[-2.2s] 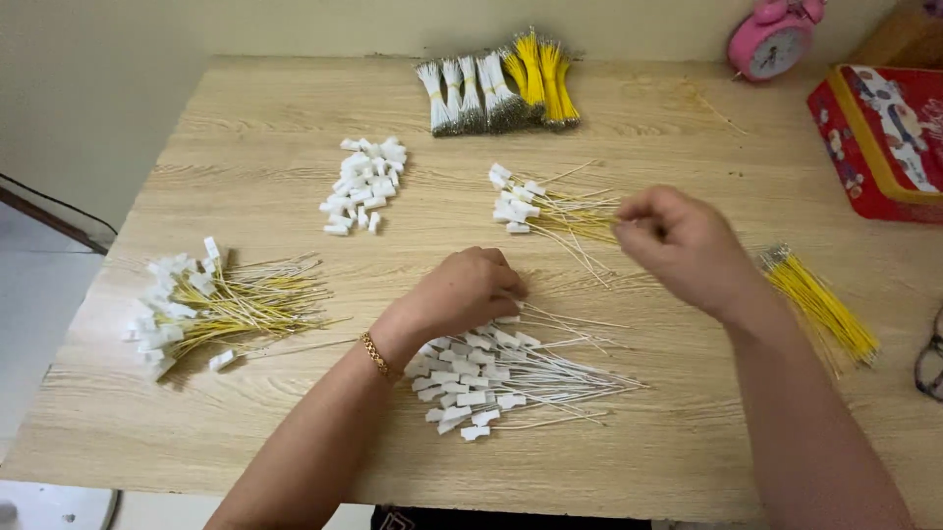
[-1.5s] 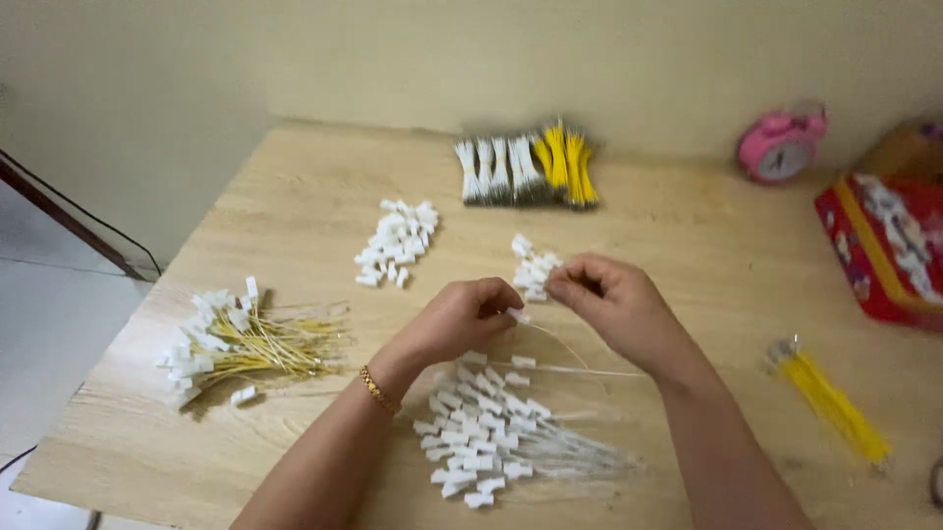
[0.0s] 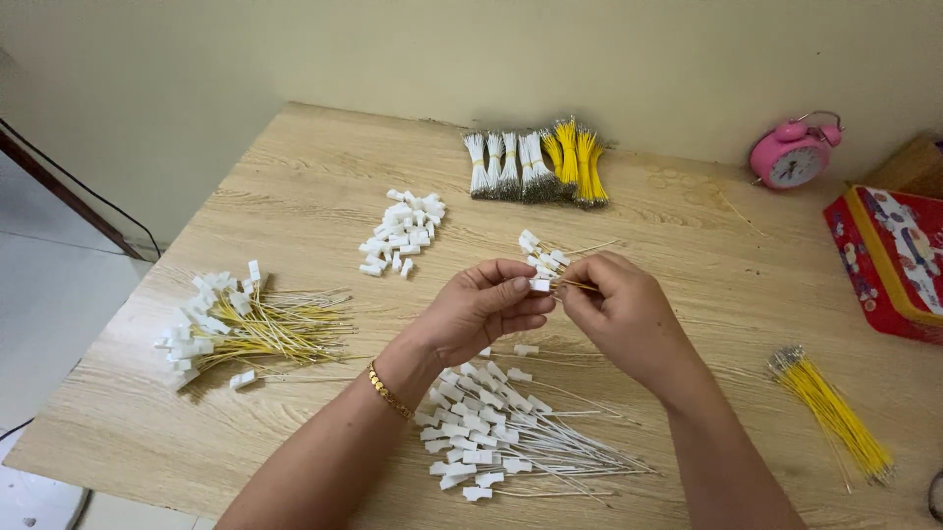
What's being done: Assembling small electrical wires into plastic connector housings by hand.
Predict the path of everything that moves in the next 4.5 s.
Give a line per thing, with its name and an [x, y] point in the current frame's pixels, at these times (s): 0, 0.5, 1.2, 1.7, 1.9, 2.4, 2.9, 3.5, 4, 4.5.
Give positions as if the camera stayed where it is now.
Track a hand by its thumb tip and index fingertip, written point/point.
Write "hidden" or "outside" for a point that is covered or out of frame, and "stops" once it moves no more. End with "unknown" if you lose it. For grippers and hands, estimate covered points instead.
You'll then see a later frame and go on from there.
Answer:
white connector with wire lead: [526, 350] [526, 350] [526, 350] [530, 305] [532, 286] [519, 285] [519, 287] [531, 281] hidden hidden
white connector with wire lead: hidden hidden hidden hidden hidden [479, 353] [479, 353] [479, 353] [499, 351] [519, 304]
a few thin yellow wires: [579, 286] [576, 286] [582, 268] [585, 258] [579, 271] [577, 293] [569, 291] hidden hidden hidden
left hand: [521, 282]/[530, 271] [520, 279]/[528, 271] [549, 328]/[538, 293] [536, 338]/[539, 330] [522, 294]/[532, 285] [507, 266]/[524, 275] [507, 268]/[521, 278] [525, 274]/[528, 269] [482, 360]/[477, 356] [508, 313]/[510, 304]
right hand: [561, 292]/[560, 290] [562, 297]/[555, 293] [573, 261]/[570, 258] [588, 272]/[573, 256] [579, 277]/[569, 267] [552, 295]/[553, 289] [554, 301]/[550, 299] [552, 285]/[548, 286] [686, 273]/[682, 272] [808, 382]/[822, 392]

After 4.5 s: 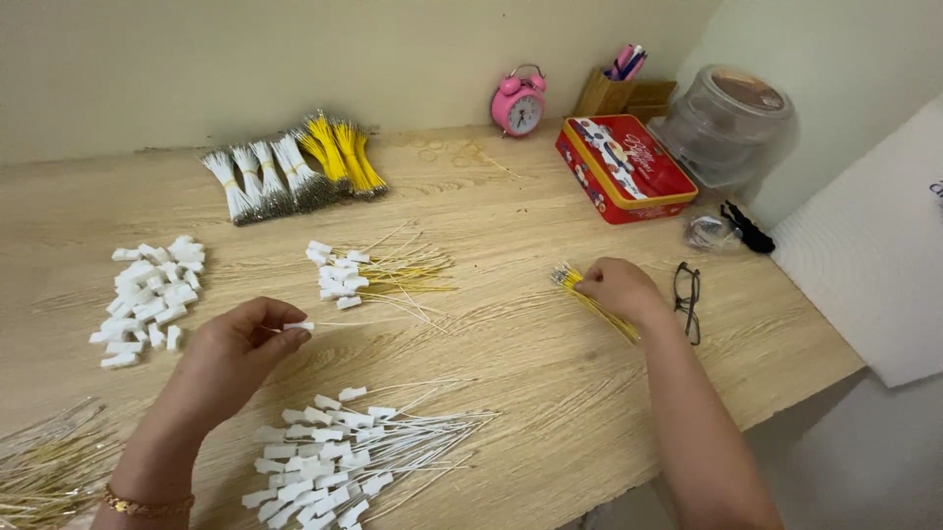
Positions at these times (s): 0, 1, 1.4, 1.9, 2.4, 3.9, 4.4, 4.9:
white connector with wire lead: [298, 327] [315, 311] [293, 313] [293, 321] [290, 324] [285, 319] [294, 313] [331, 333]
small bunch of yellow wires: [585, 290] [431, 250] [353, 287] [348, 296] [343, 293] [337, 294] [337, 287] [429, 207]
left hand: [300, 339]/[303, 328] [313, 316]/[314, 299] [304, 311]/[305, 298] [298, 308]/[304, 302] [297, 309]/[306, 305] [275, 298]/[300, 308] [290, 292]/[307, 306] [355, 346]/[348, 324]
right hand: [579, 289]/[591, 292] [419, 263]/[413, 258] [342, 306]/[340, 299] [332, 317]/[328, 309] [322, 310]/[323, 308] [333, 316]/[334, 314] [335, 301]/[336, 305] [414, 219]/[412, 209]

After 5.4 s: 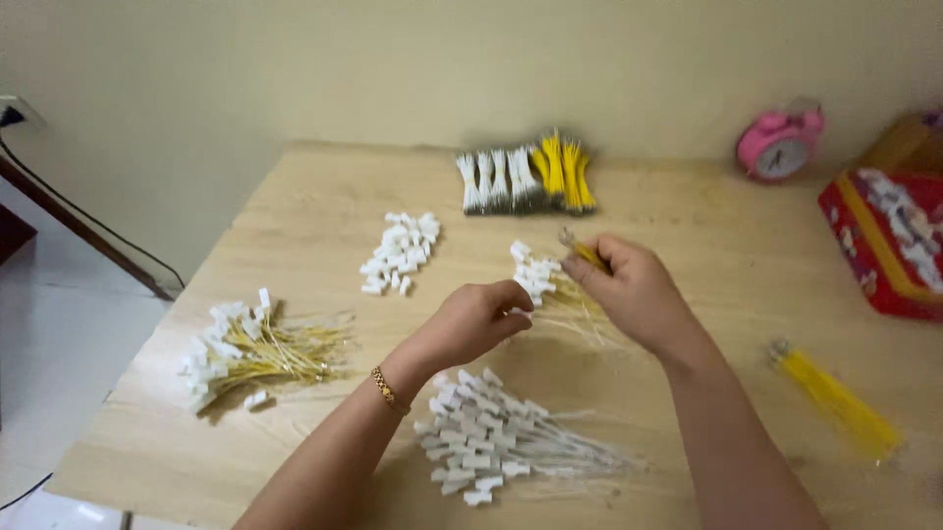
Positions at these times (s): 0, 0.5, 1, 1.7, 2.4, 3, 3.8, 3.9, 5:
white connector with wire lead: [523, 314] [532, 259] [535, 259] [537, 266] [541, 268] [534, 267] hidden hidden hidden
white connector with wire lead: hidden hidden hidden hidden hidden [521, 409] [544, 415] [545, 415] [541, 367]
small bunch of yellow wires: [586, 253] [588, 255] [584, 256] [573, 263] [563, 267] [585, 242] [606, 245] [603, 244] [596, 260]
left hand: [523, 326]/[526, 313] [524, 261]/[533, 245] [523, 259]/[531, 247] [524, 261]/[535, 252] [529, 264]/[531, 260] [526, 277]/[529, 267] [533, 410]/[534, 406] [536, 415]/[537, 409] [537, 379]/[543, 368]
right hand: [568, 270]/[573, 277] [564, 263]/[561, 268] [559, 270]/[559, 272] [551, 275]/[552, 271] [560, 277]/[562, 273] [576, 252]/[573, 263] [590, 254]/[589, 250] [588, 255]/[588, 255] [568, 261]/[565, 266]

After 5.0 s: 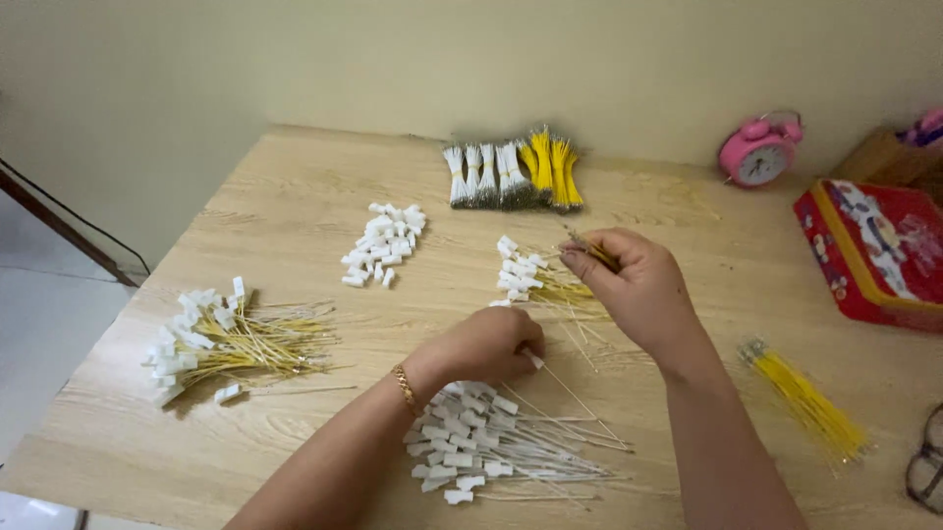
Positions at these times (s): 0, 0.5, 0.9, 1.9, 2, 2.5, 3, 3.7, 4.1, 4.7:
white connector with wire lead: [535, 361] [526, 265] [532, 271] [534, 272] [522, 279] [592, 316] [571, 320] [523, 253] hidden hidden
white connector with wire lead: hidden [480, 366] [480, 366] [480, 366] [480, 366] [511, 364] [518, 323] [471, 283] [498, 269] [515, 267]
small bunch of yellow wires: [598, 255] [581, 266] [577, 264] [570, 263] [600, 243] [609, 242] [585, 306] [553, 242] [540, 263] [561, 262]
left hand: [529, 372]/[535, 361] [514, 261]/[526, 253] [520, 253]/[530, 261] [526, 264]/[524, 266] [522, 277]/[518, 271] [502, 375]/[506, 361] [513, 322]/[519, 316] [489, 284]/[493, 279] [515, 271]/[519, 266] [522, 264]/[528, 262]
right hand: [569, 254]/[566, 259] [557, 284]/[565, 281] [559, 280]/[566, 280] [566, 267]/[571, 279] [594, 239]/[588, 249] [593, 244]/[590, 242] [575, 337]/[596, 325] [547, 249]/[550, 257] [540, 272]/[538, 288] [542, 277]/[544, 275]

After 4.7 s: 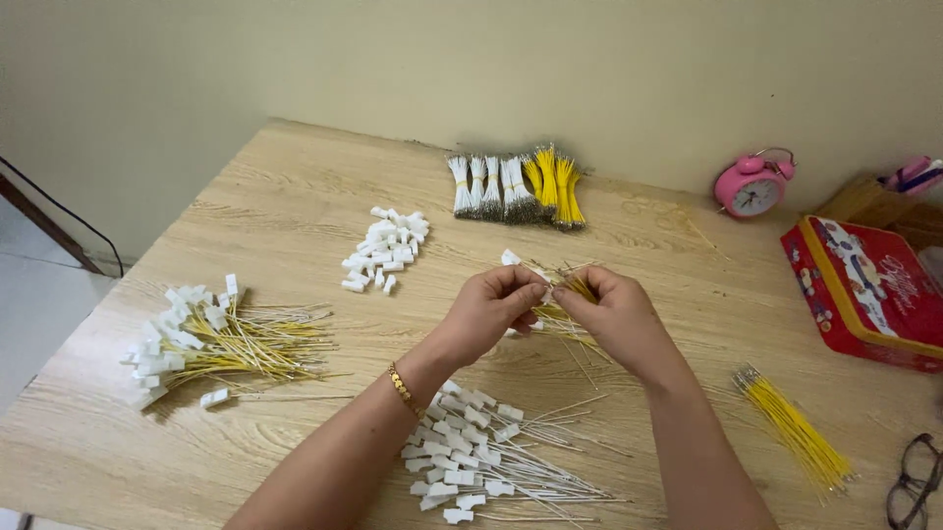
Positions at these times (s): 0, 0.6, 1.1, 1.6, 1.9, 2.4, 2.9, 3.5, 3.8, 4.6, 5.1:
white connector with wire lead: hidden hidden hidden hidden hidden hidden hidden [555, 331] [547, 279] [552, 284] [554, 284]
small bunch of yellow wires: [579, 289] [588, 283] [584, 288] [580, 290] [577, 291] [571, 293] [694, 241] [642, 282] [623, 280] [599, 291] [593, 287]
left hand: [539, 287]/[544, 286] [529, 274]/[537, 280] [525, 270]/[533, 276] [531, 275]/[533, 283] [529, 274]/[530, 282] [535, 281]/[532, 287] [552, 405]/[555, 379] [549, 327]/[555, 318] [540, 274]/[542, 263] [535, 266]/[549, 270] [541, 270]/[548, 272]
right hand: [560, 302]/[562, 300] [566, 300]/[567, 292] [571, 301]/[560, 296] [565, 307]/[567, 296] [566, 306]/[561, 295] [572, 302]/[575, 305] [675, 235]/[677, 236] [604, 281]/[613, 297] [593, 286]/[591, 288] [580, 300]/[575, 293] [572, 288]/[576, 298]

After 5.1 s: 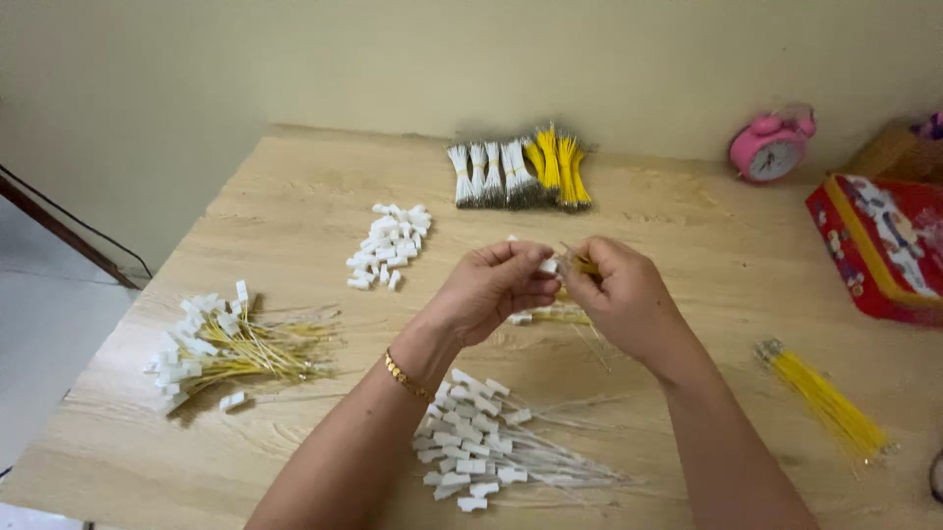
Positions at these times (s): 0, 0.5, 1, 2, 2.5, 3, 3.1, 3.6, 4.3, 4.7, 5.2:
white connector with wire lead: [548, 265] [531, 275] hidden hidden hidden hidden hidden hidden hidden hidden hidden
white connector with wire lead: hidden hidden [510, 393] [548, 299] [559, 259] [549, 253] [549, 251] [549, 253] [553, 261] stops
small bunch of yellow wires: [585, 265] [694, 202] [630, 228] [614, 244] [593, 247] [605, 253] [605, 253] [611, 251] [594, 261] [589, 262] [583, 259]
left hand: [533, 252]/[543, 254] [533, 293]/[531, 264] [502, 396]/[499, 391] [535, 305]/[547, 292] [550, 262]/[554, 257] [533, 247]/[541, 238] [533, 245]/[542, 237] [532, 244]/[543, 239] [536, 252]/[544, 249] stops
right hand: [563, 267]/[569, 277] [675, 205]/[678, 189] [609, 237]/[606, 237] [596, 256]/[595, 263] [581, 261]/[572, 263] [581, 263]/[577, 263] [584, 264]/[580, 263] [587, 262]/[587, 259] [580, 271]/[578, 271] [578, 271]/[578, 277] [573, 269]/[569, 272]

